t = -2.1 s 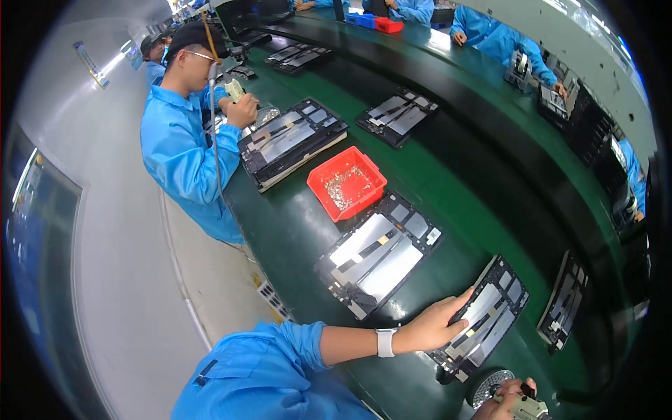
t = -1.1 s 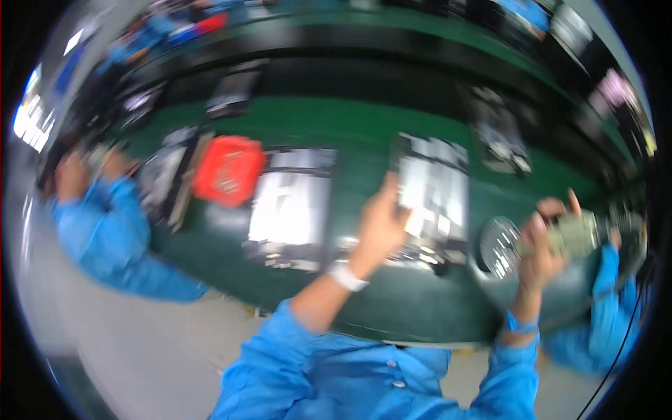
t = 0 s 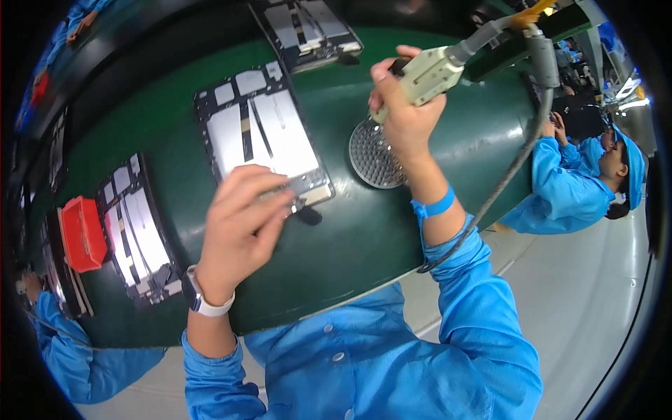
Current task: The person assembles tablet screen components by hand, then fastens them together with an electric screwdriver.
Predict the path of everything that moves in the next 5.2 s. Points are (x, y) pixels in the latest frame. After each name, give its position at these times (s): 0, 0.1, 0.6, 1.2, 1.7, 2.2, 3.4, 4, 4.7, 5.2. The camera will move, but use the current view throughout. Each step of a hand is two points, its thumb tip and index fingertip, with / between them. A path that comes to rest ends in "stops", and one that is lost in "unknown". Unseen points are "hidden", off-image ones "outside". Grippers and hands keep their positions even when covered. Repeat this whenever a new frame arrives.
pale green electric screwdriver: (425, 77) (442, 81) (444, 105) (437, 138) (397, 139) (400, 134) (451, 92) (435, 93) (457, 136) (389, 207)
tablet screen assembly: (262, 139) (264, 140) (260, 145) (254, 150) (238, 154) (261, 143) (270, 175) (272, 174) (275, 170) (275, 169)
left hand: (268, 203)/(267, 177) (294, 226)/(303, 208) (307, 207)/(311, 198) (319, 201)/(320, 195) (312, 214)/(308, 207) (265, 100)/(241, 97) (242, 158)/(233, 141) (244, 163)/(238, 144) (251, 154)/(242, 140) (251, 156)/(242, 139)
right hand: (381, 71)/(399, 51) (392, 70)/(412, 47) (384, 97)/(409, 59) (363, 143)/(391, 83) (328, 152)/(349, 96) (349, 136)/(361, 90) (405, 80)/(427, 55) (391, 87)/(410, 63) (399, 130)/(436, 72) (331, 217)/(354, 152)

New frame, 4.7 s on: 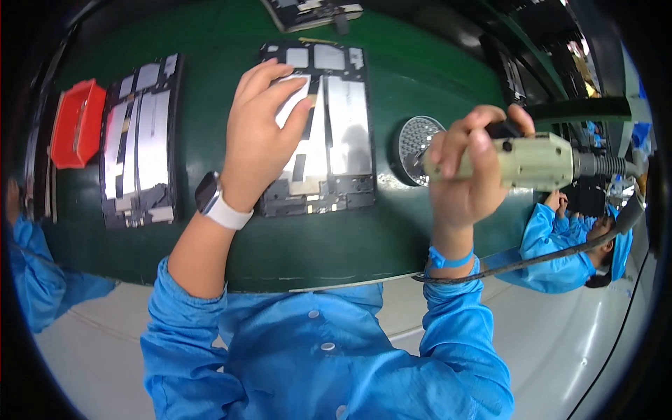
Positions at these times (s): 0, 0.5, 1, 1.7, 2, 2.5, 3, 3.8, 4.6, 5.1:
pale green electric screwdriver: (522, 163) (464, 199) (455, 212) (487, 161) (484, 153) (484, 156) (484, 155) (473, 160) (480, 161) (483, 158)
tablet screen assembly: (317, 128) (317, 127) (312, 125) (318, 129) (316, 128) (333, 123) (341, 88) (132, 6) outside outside
tablet screen assembly with beige edge: (312, 10) (312, 10) (312, 10) (312, 10) (312, 10) (312, 10) (312, 10) (312, 10) outside outside
left hand: (304, 101)/(299, 83) (304, 102)/(301, 83) (336, 218)/(344, 191) (319, 217)/(324, 203) (321, 217)/(325, 203) (318, 209)/(286, 158) (288, 139)/(259, 102) (88, 50)/(92, 40) (197, 50)/(202, 4) (189, 24)/(174, 3)
right hand: (480, 136)/(521, 104) (394, 191)/(448, 137) (362, 201)/(412, 154) (424, 145)/(465, 103) (419, 140)/(464, 94) (431, 133)/(474, 100) (441, 129)/(483, 102) (429, 138)/(471, 114) (438, 136)/(478, 112) (444, 135)/(478, 110)

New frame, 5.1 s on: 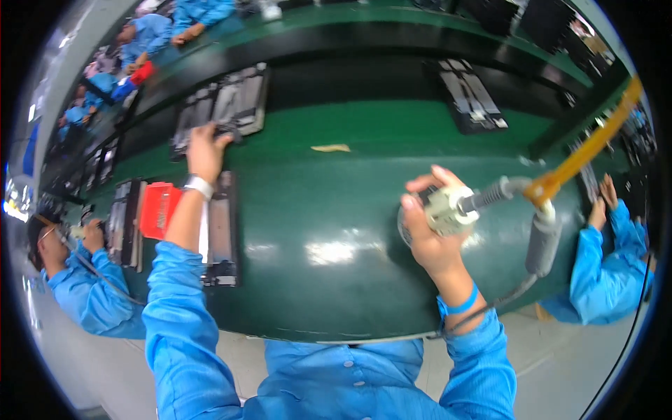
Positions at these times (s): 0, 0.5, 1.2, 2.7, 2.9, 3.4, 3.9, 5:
pale green electric screwdriver: (449, 210) (478, 215) (470, 194) (479, 212) (479, 213) (474, 211) (425, 214) (472, 153)
tablet screen assembly with beige edge: (240, 101) (232, 98) (315, 197) (321, 201) (321, 201) (318, 200) stops
left hand: (228, 138)/(213, 122) (207, 108)/(210, 113) (284, 235)/(273, 212) (347, 247)/(349, 241) (347, 254)/(350, 247) stops
right hand: (405, 201)/(431, 167) (432, 204)/(461, 170) (424, 189)/(447, 161) (430, 202)/(466, 164) (429, 202)/(467, 164) (422, 201)/(458, 159) (368, 213)/(398, 168) (434, 146)/(454, 126)

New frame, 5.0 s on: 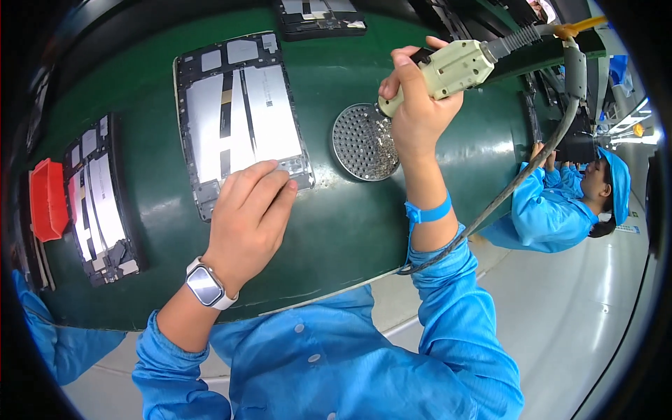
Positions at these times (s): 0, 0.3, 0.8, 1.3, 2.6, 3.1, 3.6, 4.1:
pale green electric screwdriver: (449, 71) (448, 75) (445, 73) (387, 132) (434, 115) (432, 105) (409, 113) (440, 97)
tablet screen assembly with beige edge: (240, 121) (242, 119) (235, 120) (221, 133) (242, 124) (182, 81) (149, 26) (149, 26)
tablet screen assembly: (320, 15) (320, 15) (320, 15) (320, 15) (320, 15) (320, 15) (320, 15) outside
left hand: (285, 197)/(292, 186) (287, 197)/(289, 186) (282, 201)/(285, 188) (261, 201)/(249, 178) (270, 200)/(266, 185) (189, 145)/(168, 121) (252, 53)/(226, 20) (227, 16)/(218, 11)
right hand: (403, 57)/(427, 41) (400, 60)/(425, 43) (397, 59)/(426, 37) (297, 137)/(336, 59) (348, 109)/(402, 46) (360, 99)/(407, 47) (344, 104)/(385, 53) (377, 84)/(416, 49)

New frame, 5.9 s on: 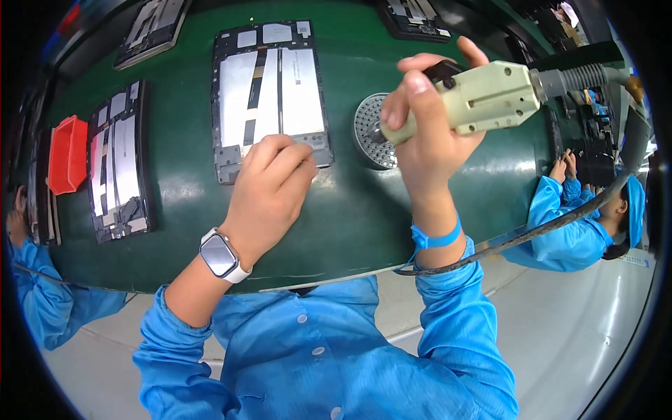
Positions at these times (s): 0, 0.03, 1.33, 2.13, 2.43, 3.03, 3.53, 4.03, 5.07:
pale green electric screwdriver: (483, 100) (475, 102) (463, 60) (459, 60) (446, 101) (389, 99) (452, 94) (437, 91) (433, 100)
tablet screen assembly: (270, 100) (269, 102) (267, 103) (265, 105) (250, 108) (249, 100) (269, 99) (279, 91) (218, 81)
left hand: (306, 177)/(309, 165) (306, 176)/(309, 165) (301, 190)/(310, 169) (294, 186)/(302, 166) (272, 167)/(281, 152) (291, 170)/(291, 150) (293, 171)/(289, 157) (293, 170)/(289, 155) (221, 160)/(214, 139)
right hand: (416, 74)/(456, 38) (405, 80)/(447, 40) (415, 42)/(447, 25) (412, 43)/(446, 25) (367, 82)/(422, 30) (301, 109)/(337, 35) (376, 78)/(424, 32) (359, 83)/(400, 35) (367, 89)/(411, 43)

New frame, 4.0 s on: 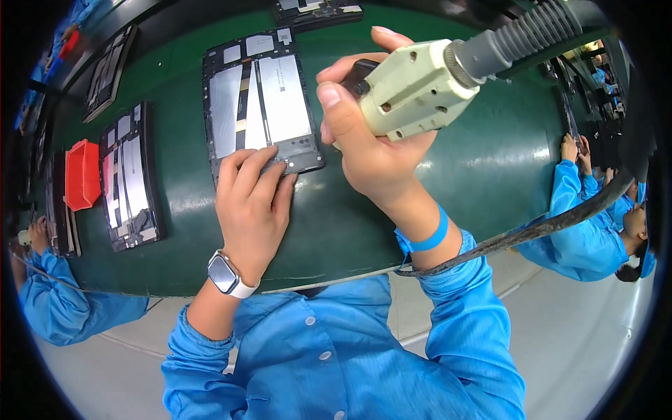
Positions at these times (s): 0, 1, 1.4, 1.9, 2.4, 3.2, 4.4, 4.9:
pale green electric screwdriver: (415, 90) (413, 101) (410, 103) (409, 105) (405, 102) (481, 79) (484, 82) (477, 100)
tablet screen assembly: (260, 105) (207, 99) (215, 102) (218, 103) (156, 30) (166, 29) stops
tablet screen assembly: (318, 9) (318, 9) (318, 9) (318, 9) (318, 9) outside (274, 103) (275, 107)
left hand: (286, 178)/(281, 165) (219, 172)/(209, 154) (221, 167)/(167, 130) (230, 172)/(179, 130) (115, 61)/(114, 49) outside (308, 174)/(307, 156) (314, 184)/(315, 171)
right hand: (326, 93)/(366, 32) (337, 97)/(383, 39) (337, 97)/(384, 43) (341, 99)/(388, 42) (343, 98)/(383, 43) (412, 61)/(452, 24) (428, 60)/(464, 33) (398, 83)/(444, 37)

